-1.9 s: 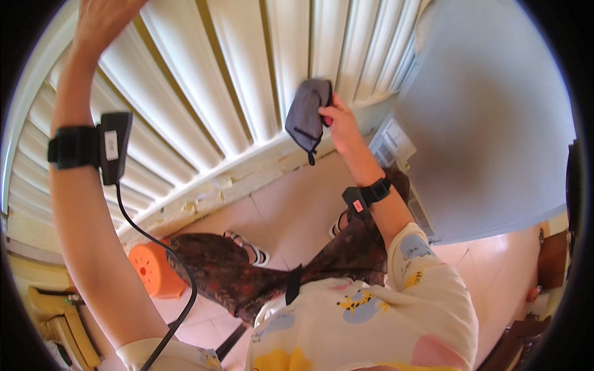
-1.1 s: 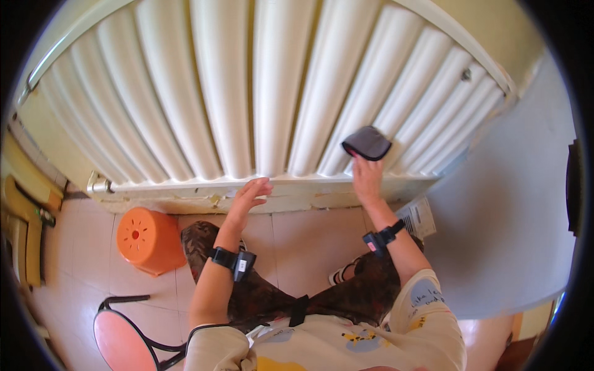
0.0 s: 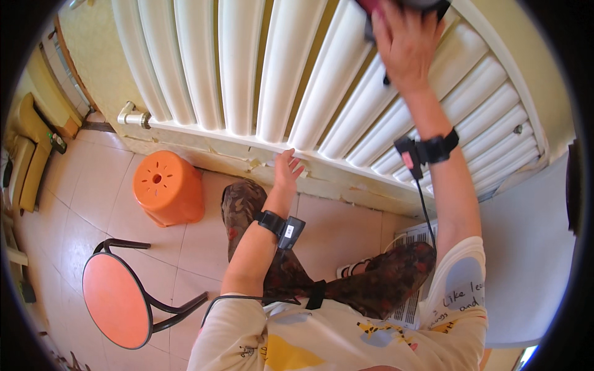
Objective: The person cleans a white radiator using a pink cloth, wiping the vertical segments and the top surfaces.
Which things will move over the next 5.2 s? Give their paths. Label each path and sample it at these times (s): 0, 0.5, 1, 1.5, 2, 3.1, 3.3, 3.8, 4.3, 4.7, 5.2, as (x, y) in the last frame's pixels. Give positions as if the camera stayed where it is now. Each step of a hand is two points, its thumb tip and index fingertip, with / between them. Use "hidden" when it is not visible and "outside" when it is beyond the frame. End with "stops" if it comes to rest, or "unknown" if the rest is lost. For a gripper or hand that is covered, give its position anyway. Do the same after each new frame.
pink and gray cleaning cloth: (401, 7) (276, 126) (258, 20) (286, 121) hidden (426, 128) (389, 155) (476, 126) (414, 174) (453, 148) (457, 147)
left hand: (290, 150)/(290, 150) (299, 154)/(292, 146) (299, 158)/(292, 148) (291, 156)/(291, 151) (288, 153)/(289, 152) (290, 155)/(283, 146) (290, 154)/(281, 143) (285, 157)/(280, 148) (289, 155)/(281, 145) (281, 155)/(278, 145) (282, 162)/(277, 148)
right hand: (375, 17)/(376, 2) (282, 140)/(267, 134) (255, 35)/(240, 21) (293, 130)/(285, 131) (359, 69)/(359, 55) (399, 130)/(409, 117) (374, 163)/(376, 153) (452, 111)/(471, 103) (400, 165)/(418, 168) (434, 140)/(451, 138) (436, 134)/(454, 136)

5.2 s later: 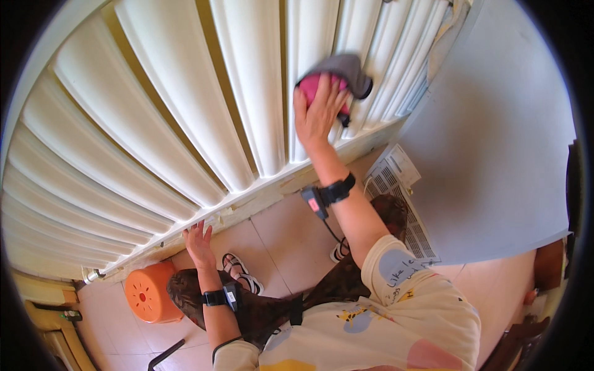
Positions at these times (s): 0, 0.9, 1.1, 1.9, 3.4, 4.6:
pink and gray cleaning cloth: (332, 83) (379, 22) (374, 72) (434, 26) (362, 136) (385, 122)
left hand: (195, 230)/(186, 217) (190, 230)/(187, 218) (190, 231)/(187, 219) (192, 229)/(187, 216) (190, 227)/(189, 216) (179, 224)/(185, 214)
right hand: (294, 92)/(319, 74) (351, 22)/(377, 7) (342, 75)/(367, 62) (394, 11)/(411, 4) (341, 136)/(359, 131) (382, 109)/(388, 110)

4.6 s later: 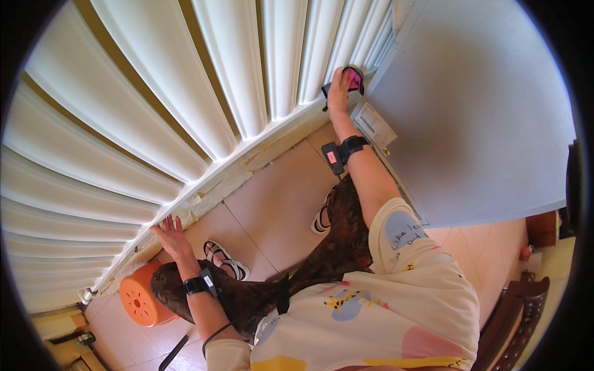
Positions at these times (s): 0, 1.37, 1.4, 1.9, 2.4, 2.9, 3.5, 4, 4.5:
pink and gray cleaning cloth: (347, 82) (366, 47) (368, 34) (354, 71) (340, 125) (358, 41) (349, 125) (351, 14) (323, 88)
right hand: (341, 68)/(349, 69) (354, 27)/(360, 28) (356, 17)/(363, 17) (336, 60)/(354, 57) (344, 90)/(345, 98) (337, 44)/(352, 34) (350, 100)/(350, 95) (339, 17)/(359, 7) (329, 67)/(334, 67)

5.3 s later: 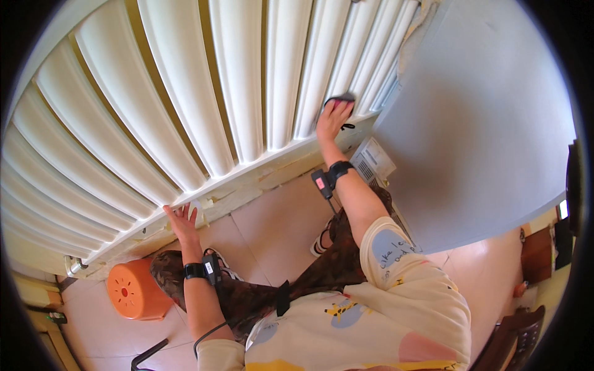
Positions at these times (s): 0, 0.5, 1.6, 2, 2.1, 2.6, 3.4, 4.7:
pink and gray cleaning cloth: (340, 105) (343, 27) outside (290, 91) (289, 123) (276, 109) (270, 157) (267, 176)
right hand: (332, 101)/(345, 97) (327, 24)/(342, 9) outside (266, 99)/(266, 83) (269, 129)/(270, 116) (273, 105)/(286, 80) (262, 173)/(251, 165) (264, 169)/(260, 157)

